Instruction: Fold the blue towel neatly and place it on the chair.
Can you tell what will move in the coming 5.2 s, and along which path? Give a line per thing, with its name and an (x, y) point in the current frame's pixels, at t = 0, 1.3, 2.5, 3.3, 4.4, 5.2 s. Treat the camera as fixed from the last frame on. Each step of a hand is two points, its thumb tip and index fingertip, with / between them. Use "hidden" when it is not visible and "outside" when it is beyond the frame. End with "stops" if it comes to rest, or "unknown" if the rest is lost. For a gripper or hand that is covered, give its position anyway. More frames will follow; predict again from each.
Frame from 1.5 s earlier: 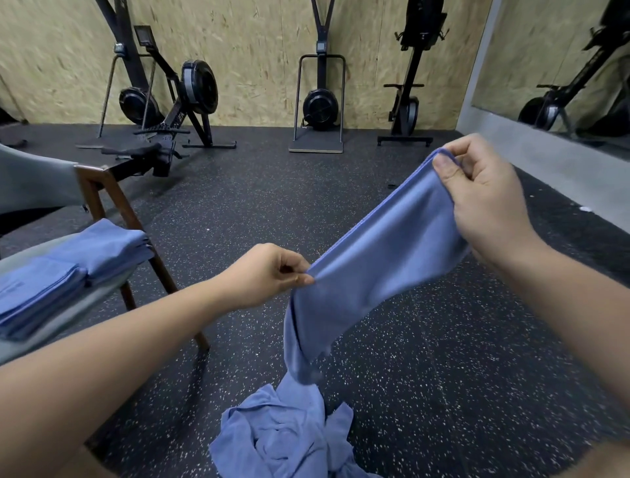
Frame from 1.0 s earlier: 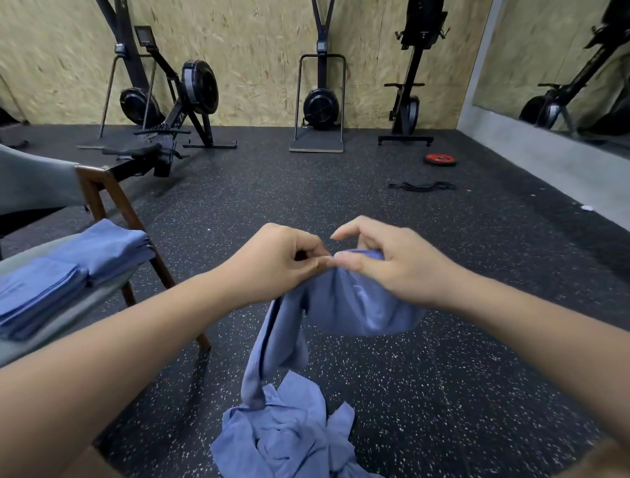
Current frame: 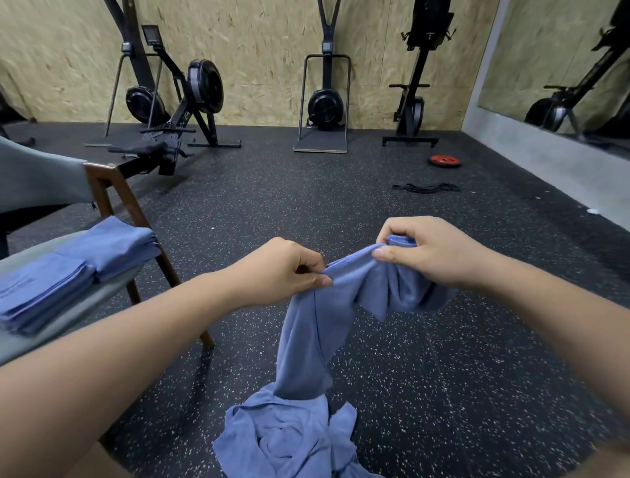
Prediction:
blue towel: (340, 298) (369, 346) (391, 316) (335, 334) (331, 322) (364, 297)
left hand: (326, 281)/(305, 284) (339, 291)/(323, 298) (294, 268)/(293, 270) (308, 270)/(322, 273) (326, 267)/(331, 251) (319, 265)/(315, 262)
right hand: (377, 253)/(385, 256) (354, 298)/(357, 294) (386, 273)/(390, 270) (347, 282)/(351, 271) (345, 274)/(342, 278) (376, 237)/(371, 239)

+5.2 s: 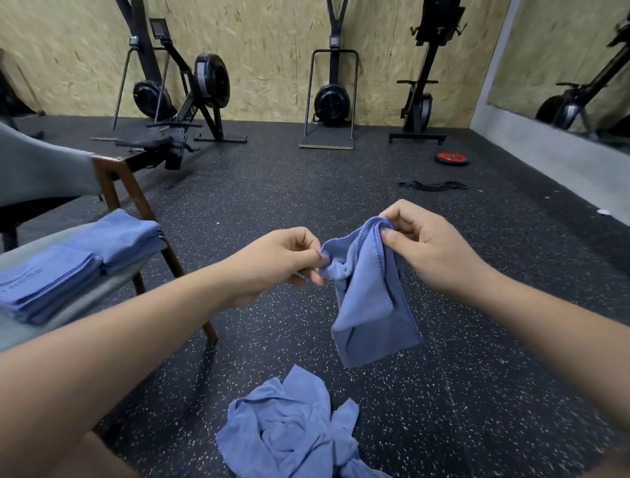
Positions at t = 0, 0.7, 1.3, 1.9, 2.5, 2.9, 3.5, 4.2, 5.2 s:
blue towel: (369, 294) (366, 299) (373, 292) (385, 315) (368, 313) (356, 309) (365, 309) (385, 293) (323, 327)
left hand: (325, 260)/(321, 258) (301, 244)/(308, 235) (319, 251)/(301, 252) (342, 283)/(387, 263) (343, 281)/(326, 265) (342, 281)/(329, 255) (335, 289)/(317, 280) (354, 284)/(338, 283) (346, 277)/(337, 271)
right hand: (383, 233)/(378, 236) (383, 230)/(378, 236) (391, 226)/(386, 229) (381, 239)/(377, 240) (379, 243)/(375, 244) (383, 241)/(373, 238) (387, 239)/(382, 245) (395, 225)/(390, 232) (353, 289)/(345, 257)

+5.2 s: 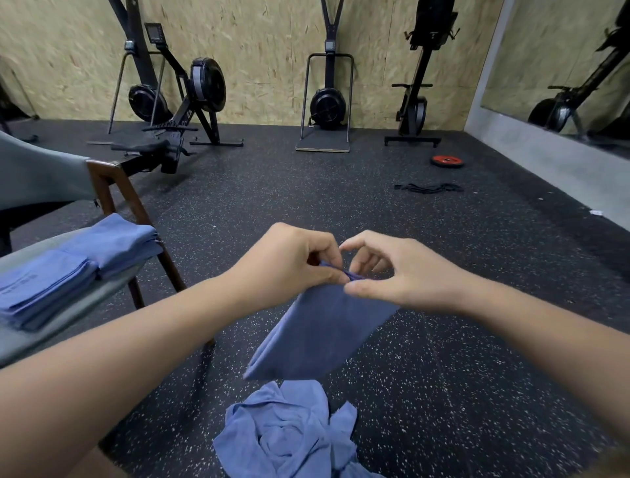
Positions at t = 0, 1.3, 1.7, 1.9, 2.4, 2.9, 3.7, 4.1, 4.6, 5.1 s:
blue towel: (320, 330) (362, 244) (370, 254) (371, 256) (372, 265) (366, 256) (362, 247) (361, 257) (348, 295) (331, 294)
left hand: (343, 280)/(334, 274) (284, 233)/(276, 228) (299, 260)/(288, 251) (300, 252)/(288, 247) (316, 261)/(305, 255) (298, 238)/(268, 261) (291, 228)/(287, 238) (294, 219)/(284, 229) (346, 242)/(326, 254) (340, 223)/(329, 246)
right hand: (350, 292)/(341, 260) (431, 206)/(431, 209) (436, 203)/(437, 207) (429, 210)/(430, 214) (436, 206)/(436, 210) (431, 208)/(432, 216) (438, 195)/(434, 208) (425, 199)/(425, 212) (349, 241)/(362, 248) (336, 263)/(336, 255)

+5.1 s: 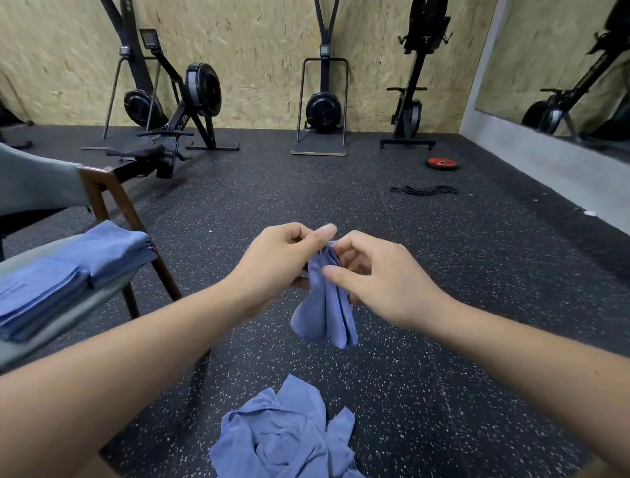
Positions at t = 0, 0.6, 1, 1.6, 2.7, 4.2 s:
blue towel: (325, 301) (315, 287) (346, 288) (292, 312) (82, 235) (95, 240)
left hand: (333, 229)/(323, 252) (302, 253)/(308, 249) (304, 278)/(308, 258) (294, 270)/(283, 263) (42, 236)/(42, 239) (242, 327)/(239, 324)
right hand: (330, 270)/(329, 261) (354, 289)/(356, 272) (353, 261)/(358, 254) (327, 306)/(328, 291) (94, 199)/(97, 195) (275, 313)/(276, 317)

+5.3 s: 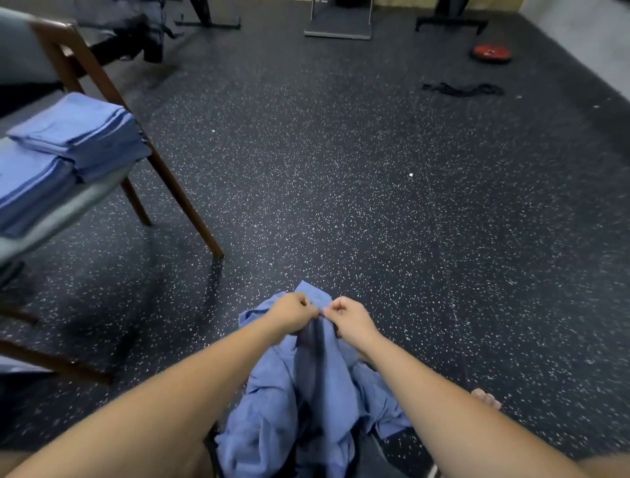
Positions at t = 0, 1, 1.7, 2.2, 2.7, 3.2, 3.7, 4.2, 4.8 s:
blue towel: (320, 370) (380, 180) (432, 238) (383, 202) (383, 188) (398, 204) (397, 228) (422, 232) (421, 238)
left hand: (314, 311)/(306, 312) (348, 88)/(353, 67) (403, 134)/(403, 126) (312, 99)/(303, 104) (290, 75)/(266, 92) (306, 80)/(279, 106) (378, 115)/(389, 104) (403, 116)/(401, 109) (401, 144)/(395, 100)
right hand: (323, 314)/(330, 316) (350, 221)/(368, 190) (419, 136)/(446, 157) (444, 152)/(464, 154) (495, 120)/(504, 132) (502, 64)/(493, 69) (426, 147)/(416, 128) (417, 119)/(432, 127) (412, 117)/(437, 125)

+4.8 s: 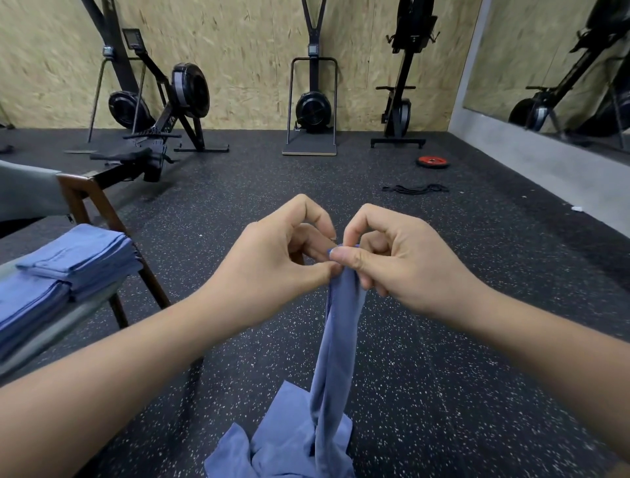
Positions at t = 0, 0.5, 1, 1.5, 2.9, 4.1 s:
blue towel: (336, 350) (318, 322) (344, 309) (326, 338) (381, 298) (369, 338)
left hand: (334, 270)/(325, 244) (295, 236)/(300, 233) (282, 224)/(288, 219) (331, 258)/(330, 250) (341, 309)/(322, 318) (343, 314)/(334, 313)
right hand: (338, 253)/(355, 257) (368, 263)/(390, 270) (384, 222)/(392, 206) (341, 274)/(346, 269) (387, 194)/(393, 201) (360, 293)/(372, 293)

